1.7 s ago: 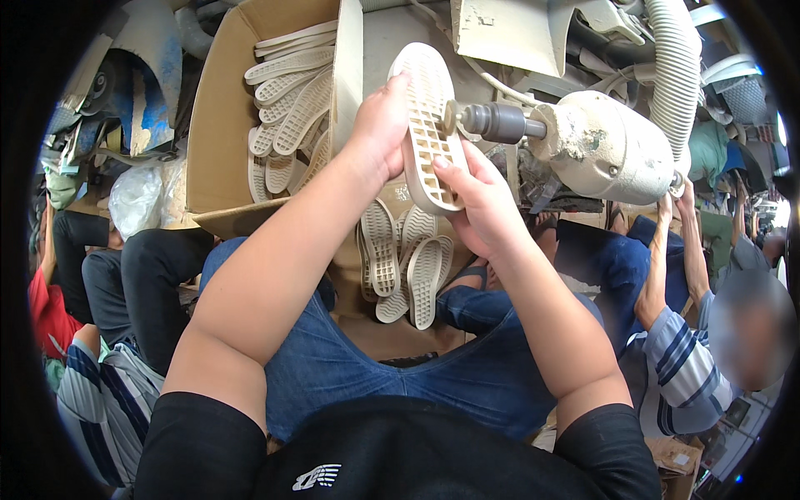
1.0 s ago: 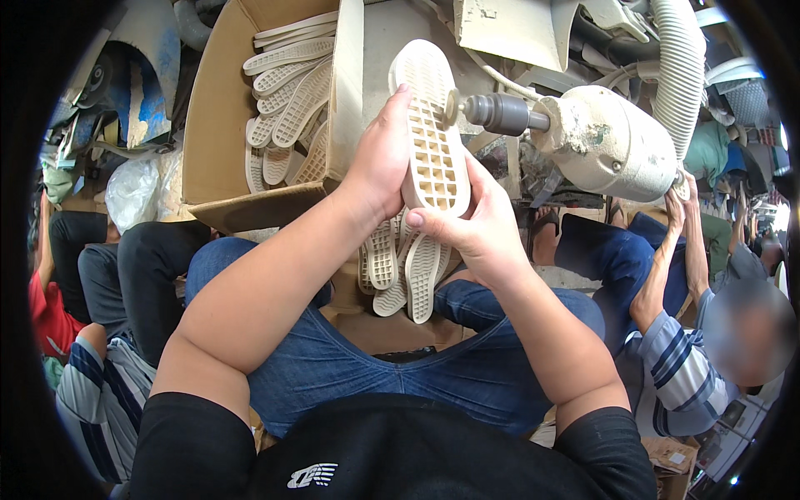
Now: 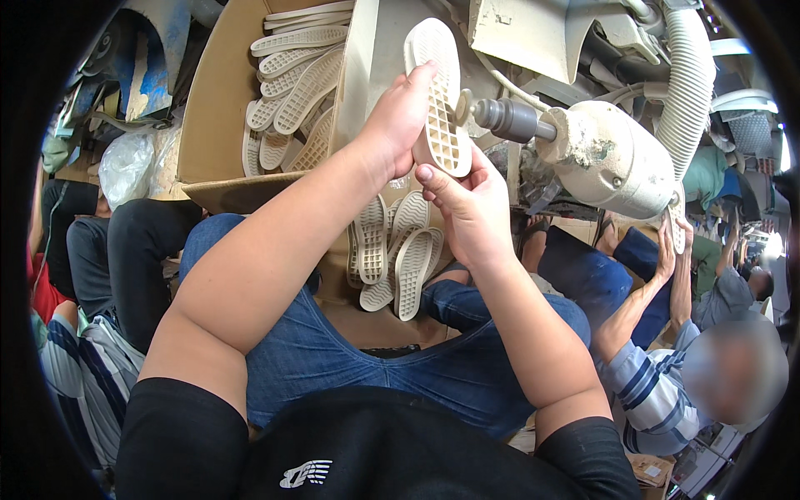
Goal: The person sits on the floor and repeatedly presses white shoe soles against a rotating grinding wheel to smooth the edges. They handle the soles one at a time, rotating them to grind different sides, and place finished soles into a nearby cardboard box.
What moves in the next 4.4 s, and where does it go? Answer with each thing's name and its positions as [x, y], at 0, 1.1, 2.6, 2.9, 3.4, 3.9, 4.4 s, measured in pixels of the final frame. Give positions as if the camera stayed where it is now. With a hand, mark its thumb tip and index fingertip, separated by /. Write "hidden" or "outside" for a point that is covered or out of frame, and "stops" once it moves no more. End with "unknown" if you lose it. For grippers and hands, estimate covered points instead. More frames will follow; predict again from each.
white shoe sole: [439, 100] [388, 50] [358, 150] [401, 159] [506, 204] [487, 206] [486, 231]
left hand: [428, 65]/[453, 83] [406, 55]/[402, 41] [449, 160]/[450, 127] [461, 164]/[448, 119] [460, 219]/[438, 177] [440, 160]/[453, 175] [453, 164]/[458, 169]
right hand: [421, 170]/[437, 136] [443, 130]/[438, 109] [460, 135]/[436, 115] [460, 141]/[443, 119] [493, 167]/[468, 171] [464, 172]/[444, 179] [467, 175]/[448, 174]

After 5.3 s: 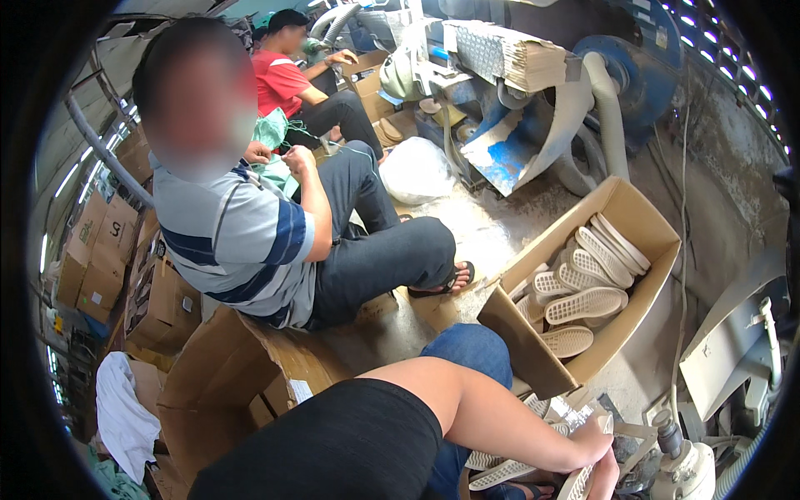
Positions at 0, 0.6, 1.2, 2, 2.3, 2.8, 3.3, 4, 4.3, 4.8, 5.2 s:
white shoe sole: [581, 475] [579, 488] [577, 491] [575, 494] [577, 492] [579, 489] [580, 488] [580, 485] [581, 461] [599, 454] [609, 447]
left hand: [606, 435]/[593, 426] [611, 436]/[599, 429] [611, 435]/[598, 427] [609, 438]/[595, 431] [610, 438]/[595, 432] [610, 437]/[599, 430] [610, 435]/[602, 428] [620, 420]/[611, 424] [617, 405]/[623, 419] [635, 406]/[638, 422] [641, 403]/[642, 412]
right hand: [609, 435]/[599, 425] [611, 445]/[603, 434] [613, 443]/[599, 434] [613, 445]/[598, 437] [612, 446]/[599, 438] [612, 445]/[600, 438] [612, 446]/[601, 439] [610, 453]/[601, 441] [600, 457]/[610, 430] [622, 450]/[630, 426] [627, 445]/[639, 420]

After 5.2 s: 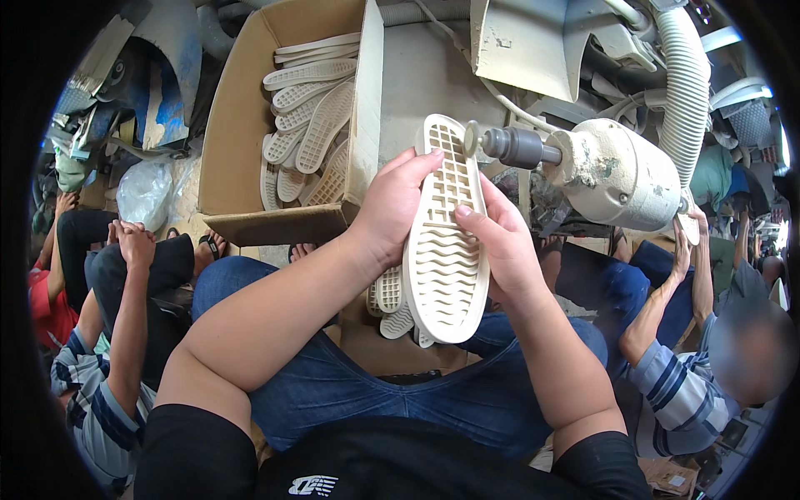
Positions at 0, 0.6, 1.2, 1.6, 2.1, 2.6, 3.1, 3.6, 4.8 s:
white shoe sole: [446, 225] [441, 197] [443, 188] [432, 149] [442, 167] [431, 122] [411, 90] [433, 136] [355, 153]
left hand: [431, 151]/[451, 156] [425, 133]/[446, 144] [426, 133]/[452, 140] [417, 101]/[443, 112] [426, 121]/[448, 122] [415, 85]/[428, 85] [407, 68]/[409, 57] [418, 99]/[435, 105] [416, 150]/[370, 100]
right hand: [460, 208]/[452, 167] [450, 211]/[442, 178] [454, 208]/[449, 167] [449, 187]/[439, 169] [426, 248]/[451, 170] [435, 197]/[442, 154] [445, 167]/[445, 147] [430, 212]/[434, 189] [470, 162]/[444, 147]

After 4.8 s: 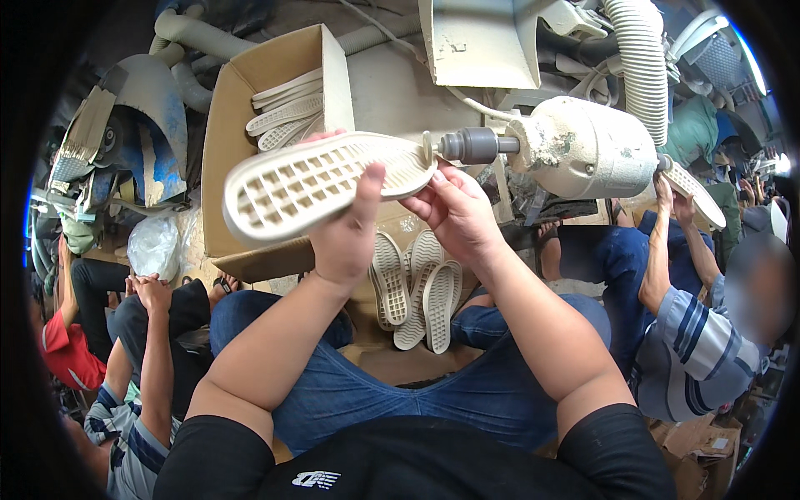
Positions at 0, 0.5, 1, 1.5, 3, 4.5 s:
white shoe sole: [331, 181] [419, 217] [433, 236] [431, 229] [415, 282] [434, 345]
white shoe sole: [308, 163] [308, 163] [308, 163] [308, 163] hidden [291, 161]
left hand: [377, 168]/[333, 134] [441, 230]/[402, 198] [383, 208]/[380, 175] [376, 161]/[412, 160] [326, 129]/[333, 128] [280, 158]/[291, 161]
right hand: [436, 168]/[412, 160] [438, 171]/[420, 168] [430, 233]/[417, 214] [430, 240]/[409, 204] [437, 298]/[446, 301] [426, 287]/[424, 276]

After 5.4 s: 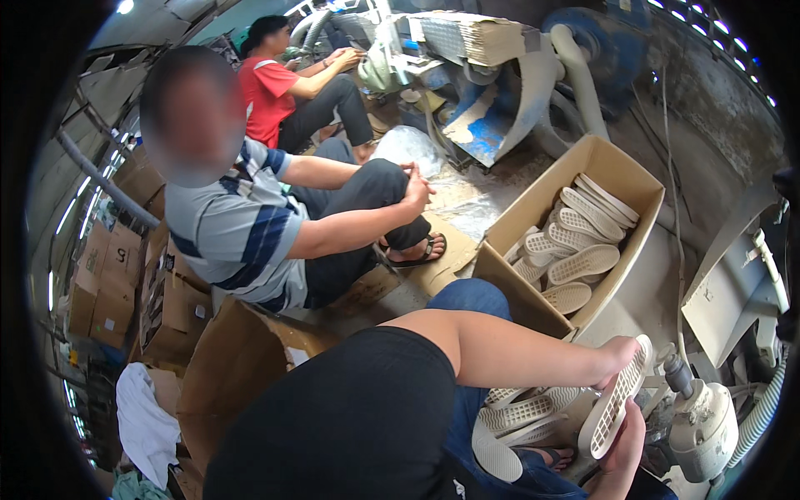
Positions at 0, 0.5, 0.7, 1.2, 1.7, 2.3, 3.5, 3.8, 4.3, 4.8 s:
white shoe sole: [618, 397] [624, 379] [627, 376] [633, 362] [635, 346] [647, 346] [654, 333] [657, 318] [652, 332] [659, 308]
left hand: [635, 347]/[640, 362] [634, 324]/[643, 342] [640, 320]/[649, 340] [641, 309]/[652, 326] [644, 297]/[652, 312] [653, 298]/[662, 314] [652, 306]/[655, 322] [654, 290]/[659, 306] [649, 305]/[653, 326] [657, 283]/[654, 289]
right hand: [626, 401]/[617, 388] [630, 386]/[630, 362] [633, 382]/[634, 355] [633, 372]/[639, 346] [625, 370]/[623, 358] [637, 370]/[638, 354] [622, 366]/[646, 344] [631, 347]/[644, 337] [622, 363]/[637, 350] [634, 343]/[641, 337]

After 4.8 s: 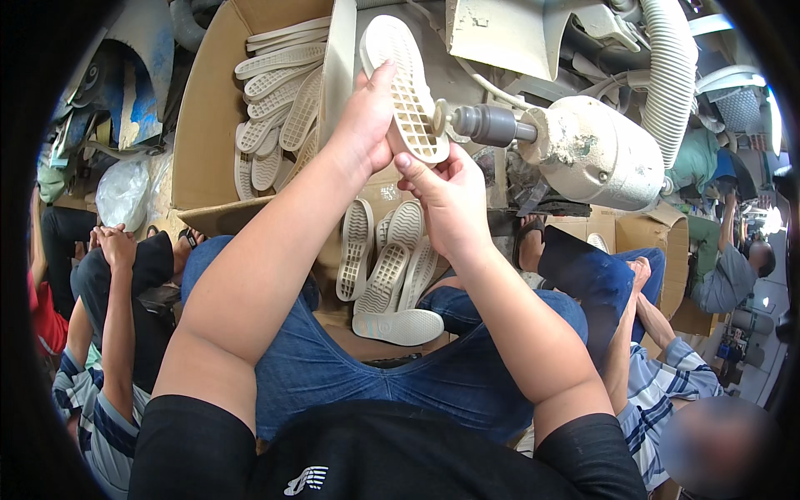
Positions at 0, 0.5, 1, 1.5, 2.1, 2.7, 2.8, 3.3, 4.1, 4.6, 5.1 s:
white shoe sole: [404, 90] [381, 68] [340, 76] [326, 164] [405, 235] [411, 234] [411, 225] [418, 220] [368, 207] [431, 203] [435, 199]
left hand: [387, 62]/[397, 69] [370, 51]/[364, 43] [360, 83]/[355, 63] [420, 170]/[420, 136] [422, 234]/[392, 171] [386, 137]/[415, 150] [383, 126]/[418, 136] [391, 133]/[435, 141] [351, 143]/[382, 149] [406, 150]/[418, 161] [410, 144]/[422, 153]
right hand: [401, 158]/[411, 138] [406, 139]/[405, 128] [416, 145]/[411, 129] [440, 145]/[424, 140] [424, 177]/[400, 187] [415, 222]/[416, 179] [420, 226]/[418, 172] [429, 217]/[431, 163] [383, 214]/[372, 191] [436, 208]/[414, 189] [435, 202]/[414, 199]

